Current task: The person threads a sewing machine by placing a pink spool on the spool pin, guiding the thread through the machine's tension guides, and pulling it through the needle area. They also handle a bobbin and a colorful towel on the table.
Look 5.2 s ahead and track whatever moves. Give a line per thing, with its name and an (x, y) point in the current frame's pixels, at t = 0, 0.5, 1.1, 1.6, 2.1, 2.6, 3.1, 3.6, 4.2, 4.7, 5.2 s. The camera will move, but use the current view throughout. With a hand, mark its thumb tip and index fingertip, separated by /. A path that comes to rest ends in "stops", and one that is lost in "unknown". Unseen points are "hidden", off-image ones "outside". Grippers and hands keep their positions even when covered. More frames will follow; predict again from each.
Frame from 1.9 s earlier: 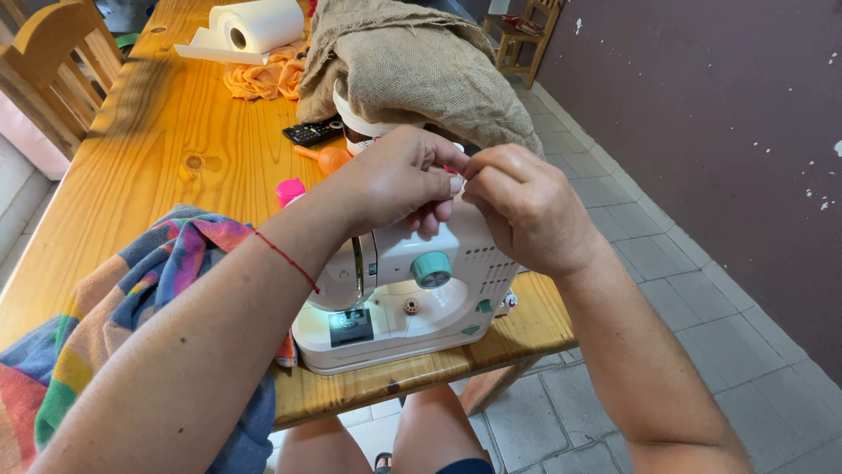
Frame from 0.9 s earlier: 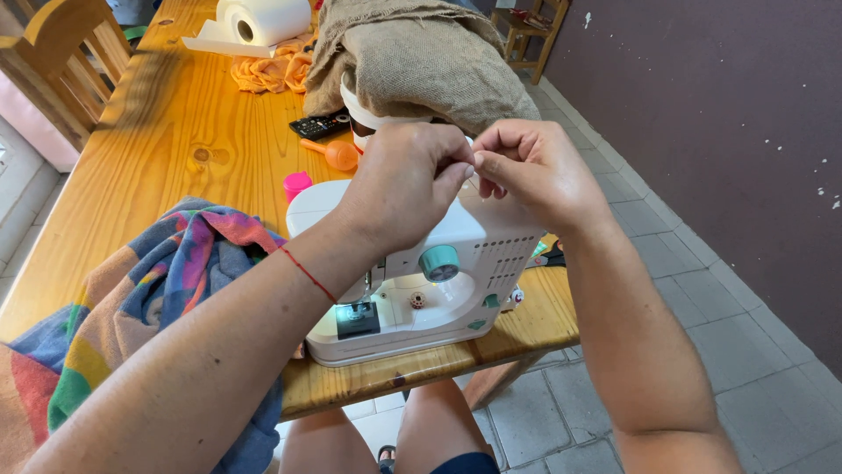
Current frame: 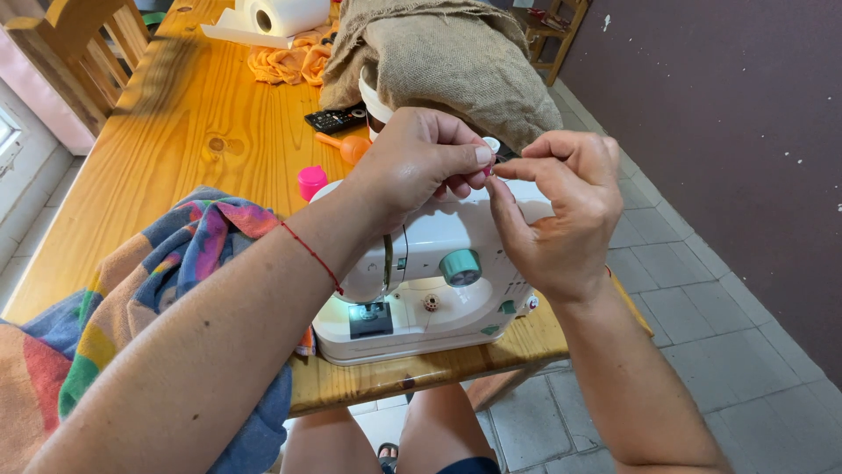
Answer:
pink thread strand: (491, 171) (498, 167) (498, 216) (508, 263) (468, 233) (473, 231) (474, 230) (452, 228) (415, 227) stops
left hand: (492, 159)/(492, 164) (491, 170)/(491, 169) (468, 180)/(475, 182) (464, 199)/(482, 182) (328, 303)/(330, 314) (359, 299)/(350, 316) (368, 353)/(377, 362) (387, 436)/(382, 457) outside (344, 401)/(379, 372) (382, 468)/(415, 469)
right hand: (497, 166)/(498, 165) (505, 170)/(507, 174) (515, 251)/(520, 250) (532, 296)/(539, 298) (448, 380)/(448, 383) (408, 366)/(410, 372) (419, 360)/(420, 359) (468, 297)/(493, 282) (379, 360)/(361, 352) (404, 461)/outside (410, 360)/(390, 349)

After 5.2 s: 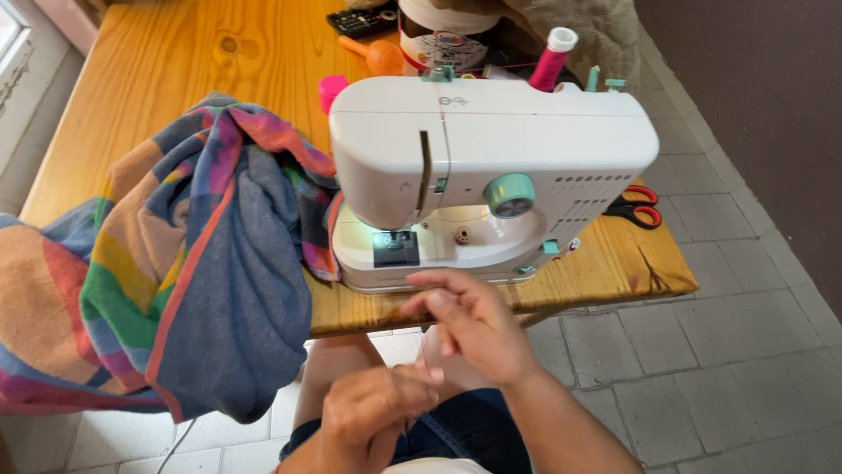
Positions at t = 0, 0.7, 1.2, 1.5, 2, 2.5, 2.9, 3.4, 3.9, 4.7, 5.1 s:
red and black scissors: (631, 207) (631, 207) (641, 194) (675, 219) (527, 316) (502, 332) (494, 329) (651, 244) (617, 227) (589, 234) (589, 234)
dark translucent bobbin cover plate: (395, 249) (395, 249) (395, 249) (395, 249) (395, 249) (395, 249) (395, 249) (395, 249) (395, 249) (384, 250) (372, 246)
pink thread strand: (446, 145) (423, 157) (452, 145) (445, 143) (436, 150) (434, 145) (435, 142) (429, 139) (436, 144) (442, 128) (442, 128)
left hand: (401, 402)/(434, 403) (390, 286)/(395, 279) (409, 364)/(430, 348) (420, 379)/(431, 361) (405, 374)/(422, 373) (406, 384)/(410, 379) (404, 378)/(413, 372) (370, 364)/(374, 347) (385, 357)/(391, 357) (374, 281)/(358, 238) (367, 269)/(360, 239)
right hand: (434, 295)/(413, 282) (446, 391)/(434, 387) (607, 216)/(587, 217) (627, 229)/(614, 219) (533, 327)/(521, 296) (453, 331)/(446, 338) (448, 334)/(437, 329) (653, 264)/(623, 256) (606, 272)/(596, 265) (404, 284)/(395, 264) (391, 257)/(383, 241)

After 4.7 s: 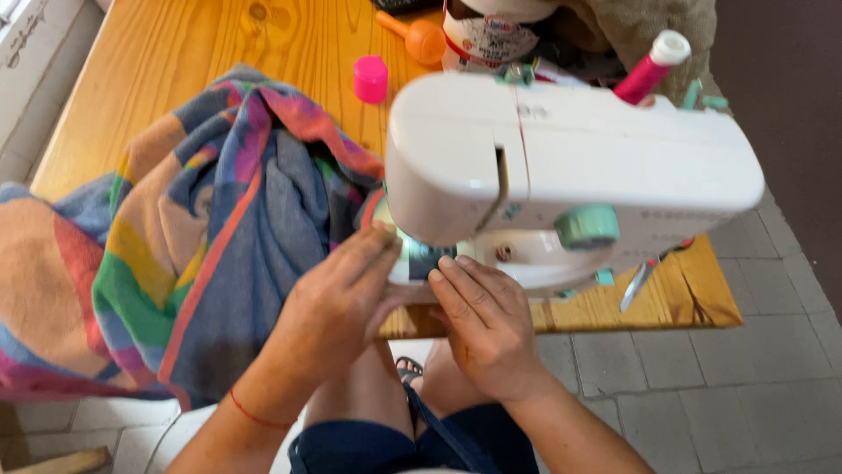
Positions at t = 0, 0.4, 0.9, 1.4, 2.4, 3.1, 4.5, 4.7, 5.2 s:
dark translucent bobbin cover plate: (426, 261) (414, 258) (421, 264) (503, 282) hidden hidden hidden hidden hidden
left hand: (411, 292)/(398, 244) (404, 279)/(399, 245) (410, 283)/(403, 246) (403, 291)/(403, 268) (372, 279)/(382, 275) (376, 286)/(381, 275) (417, 268)/(418, 256) (421, 265)/(418, 256) (430, 257)/(417, 261)
right hand: (444, 298)/(438, 278) (433, 268)/(426, 251) (430, 274)/(420, 261) (528, 299)/(517, 292) (658, 276)/(653, 267) (505, 256)/(503, 239) (476, 242)/(489, 262) (483, 240)/(494, 253) (488, 251)/(473, 245)

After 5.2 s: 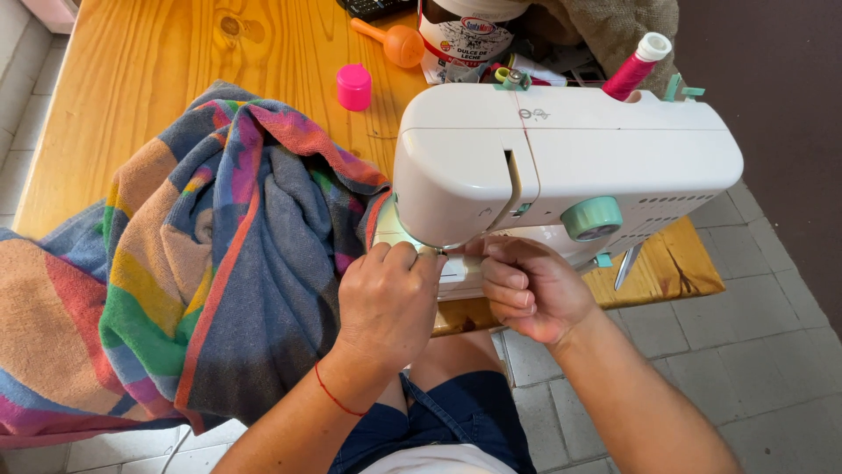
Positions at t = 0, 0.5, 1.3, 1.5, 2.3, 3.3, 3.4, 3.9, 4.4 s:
metal bobbin with pink thread: hidden (502, 242) (502, 242) (502, 242) hidden hidden hidden (458, 290) (446, 281)
metal bobbin with dark thread: (439, 252) (538, 257) (714, 267) (821, 214) hidden hidden hidden hidden hidden
left hand: (438, 263)/(425, 268) (439, 288)/(444, 277) (462, 335)/(485, 329) (450, 331)/(484, 325) (454, 343)/(469, 336) (405, 300)/(422, 293) (406, 298)/(423, 292) (448, 285)/(461, 270) (444, 286)/(450, 271)
right hand: (492, 252)/(478, 247) (458, 281)/(451, 268) (717, 281)/(715, 267) (819, 217)/(832, 213) (619, 242)/(593, 218) (531, 259)/(499, 231) (533, 257)/(499, 232) (464, 293)/(468, 257) (451, 298)/(448, 287)

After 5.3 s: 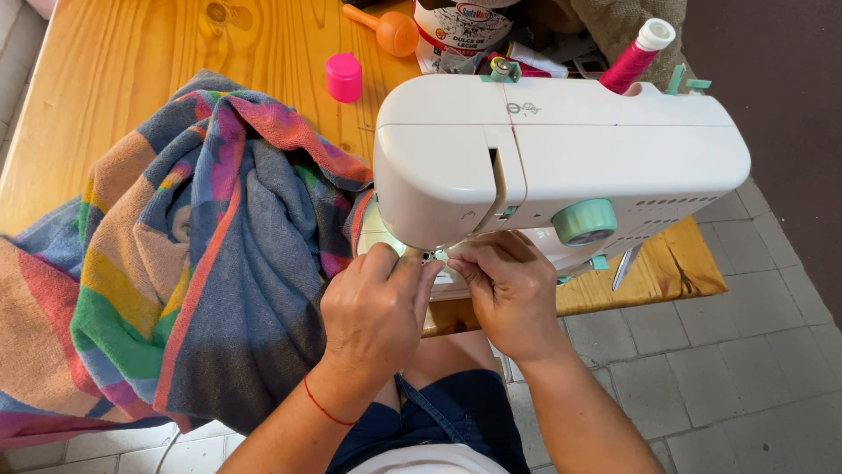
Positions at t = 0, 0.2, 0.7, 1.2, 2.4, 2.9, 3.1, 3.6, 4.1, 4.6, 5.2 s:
pink thread strand: (516, 142) (516, 142) (516, 142) (516, 142) (515, 154) (512, 160) (413, 404) (415, 330) (420, 305) (403, 312) (416, 367)
left hand: (435, 261)/(411, 276) (435, 263)/(412, 272) (436, 277)/(420, 270) (429, 281)/(422, 268) (415, 326)/(416, 326) (398, 376)/(414, 366) (394, 379)/(420, 364) (394, 312)/(382, 283) (396, 299)/(405, 294) (405, 302)/(409, 307) (407, 356)/(412, 356)
right hand: (452, 250)/(456, 256) (454, 247)/(457, 253) (454, 238)/(460, 241) (470, 207)/(475, 220) (495, 211)/(491, 205) (459, 353)/(424, 338) (432, 373)/(418, 352) (451, 316)/(450, 312) (442, 300)/(439, 293) (413, 306)/(411, 298) (428, 354)/(425, 354)

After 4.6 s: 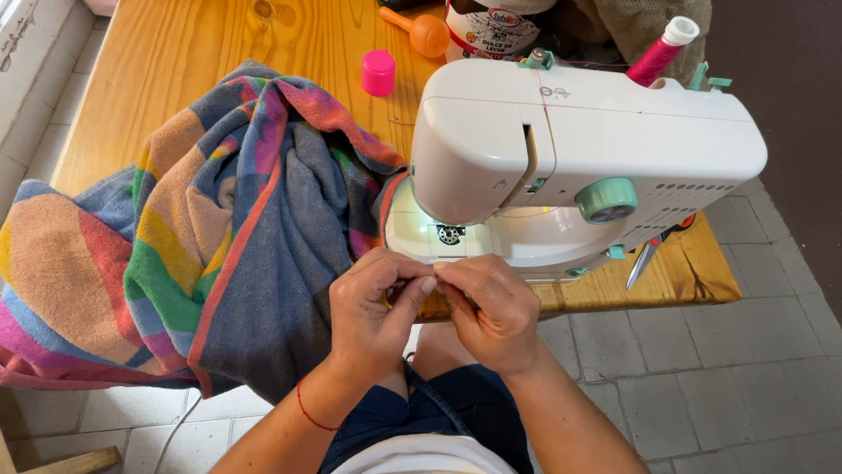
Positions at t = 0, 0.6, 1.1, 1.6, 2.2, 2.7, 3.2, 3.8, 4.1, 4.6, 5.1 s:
pink thread strand: (435, 271) (441, 326) (450, 282) (450, 277) (443, 264) (442, 260) (442, 260) (448, 270) (449, 269) (453, 255) (453, 256)
left hand: (430, 276)/(435, 280) (427, 332)/(432, 332) (442, 278)/(441, 278) (439, 271)/(443, 247) (437, 260)/(440, 266) (428, 260)/(434, 267) (430, 261)/(434, 266) (438, 262)/(437, 269) (438, 260)/(438, 266) (431, 273)/(448, 256) (435, 280)/(450, 260)
right hand: (438, 280)/(437, 271) (448, 329)/(446, 327) (456, 282)/(456, 281) (457, 275)/(462, 272) (569, 277)/(559, 255) (766, 169)/(715, 124) (723, 163)/(731, 129) (438, 288)/(455, 254) (448, 267)/(451, 260) (459, 257)/(464, 251) (458, 257)/(463, 252)

